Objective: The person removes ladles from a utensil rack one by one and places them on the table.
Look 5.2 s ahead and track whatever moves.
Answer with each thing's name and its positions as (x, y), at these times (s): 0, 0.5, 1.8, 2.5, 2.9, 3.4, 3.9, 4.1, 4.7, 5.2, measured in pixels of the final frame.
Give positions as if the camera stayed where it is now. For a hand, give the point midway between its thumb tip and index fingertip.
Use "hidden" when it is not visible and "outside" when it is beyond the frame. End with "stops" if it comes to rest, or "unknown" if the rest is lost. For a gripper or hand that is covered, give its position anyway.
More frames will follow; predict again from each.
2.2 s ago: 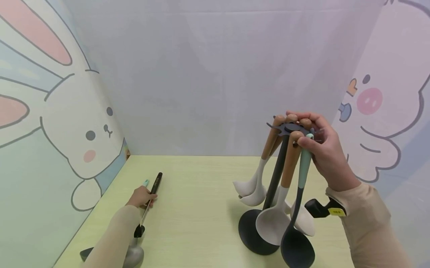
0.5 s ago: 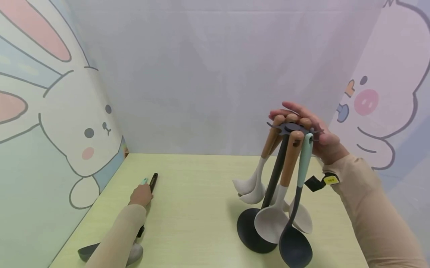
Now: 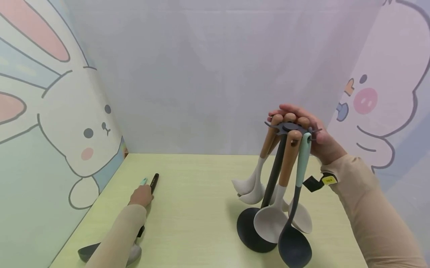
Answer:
white ladle with wooden handle: (280, 191) (280, 191) (280, 191) (280, 191) (265, 192) (263, 190) (263, 189) (263, 187) stops
left hand: (147, 199) (146, 200) (222, 171) (265, 192) (273, 195) (271, 193) (271, 194) (271, 193) (271, 190) (269, 189)
right hand: (300, 119) (298, 122) (294, 124) (296, 127) stops

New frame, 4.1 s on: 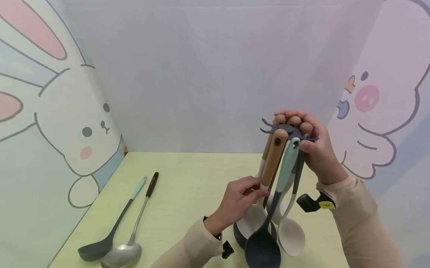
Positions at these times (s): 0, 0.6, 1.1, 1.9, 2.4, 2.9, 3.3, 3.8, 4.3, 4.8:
white ladle with wooden handle: (264, 188) (263, 186) (263, 186) (261, 187) (260, 189) (257, 190) (256, 191) (246, 187) (242, 187) (239, 187)
left hand: (271, 192) (271, 189) (270, 189) (268, 190) (266, 192) (263, 193) (260, 193) (251, 189) (247, 189) (243, 189)

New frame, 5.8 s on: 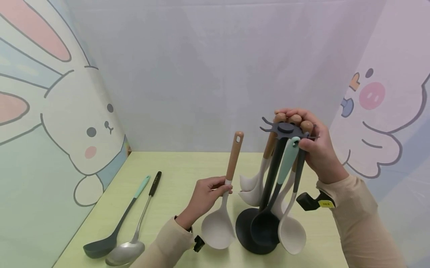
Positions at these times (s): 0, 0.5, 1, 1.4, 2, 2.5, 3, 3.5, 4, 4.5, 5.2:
white ladle with wooden handle: (227, 186) (223, 187) (215, 187) (208, 188) (200, 189) (194, 194) (188, 199) (184, 201) (181, 203) (178, 208) (173, 213)
left hand: (233, 186) (228, 186) (220, 186) (213, 185) (204, 184) (198, 188) (192, 191) (187, 192) (184, 196) (182, 200) (177, 207)

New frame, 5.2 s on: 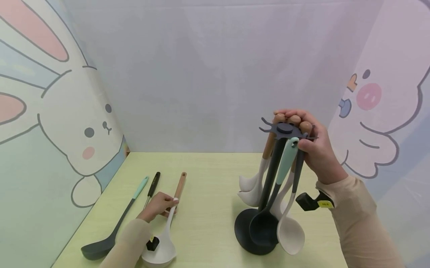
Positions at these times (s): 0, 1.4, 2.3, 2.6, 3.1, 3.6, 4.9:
left hand: (175, 208) (172, 211) (172, 210) (170, 207) (169, 192) (196, 175) (269, 181)
right hand: (293, 126) (302, 121) (296, 121) (298, 121) (303, 121) stops

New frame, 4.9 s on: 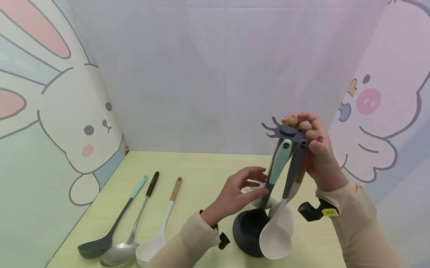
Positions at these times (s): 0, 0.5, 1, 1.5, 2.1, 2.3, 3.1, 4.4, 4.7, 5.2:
dark round ladle with mint handle: (266, 195) (267, 195) (267, 196) (267, 195) (267, 194) (268, 195) (266, 197) (252, 200) (244, 197) (234, 194)
left hand: (269, 183) (277, 193) (276, 196) (276, 197) (276, 196) (275, 197) (273, 201) (259, 201) (251, 199) (241, 194)

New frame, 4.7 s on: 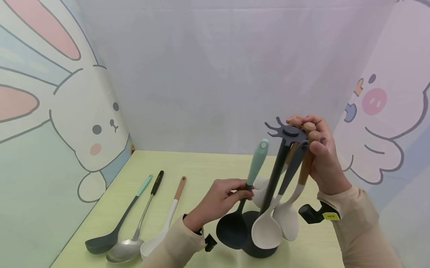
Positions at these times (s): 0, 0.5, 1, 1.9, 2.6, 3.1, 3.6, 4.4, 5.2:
dark round ladle with mint handle: (245, 194) (236, 191) (227, 190) (214, 198) (206, 202) (202, 207) (198, 211) (193, 215) (192, 217)
left hand: (254, 197) (244, 192) (234, 187) (218, 189) (210, 192) (206, 196) (201, 201) (198, 207) (195, 210)
right hand: (310, 129) (309, 129) (309, 129) (309, 129) (308, 129) (309, 129) (309, 129) (309, 130) (309, 117)

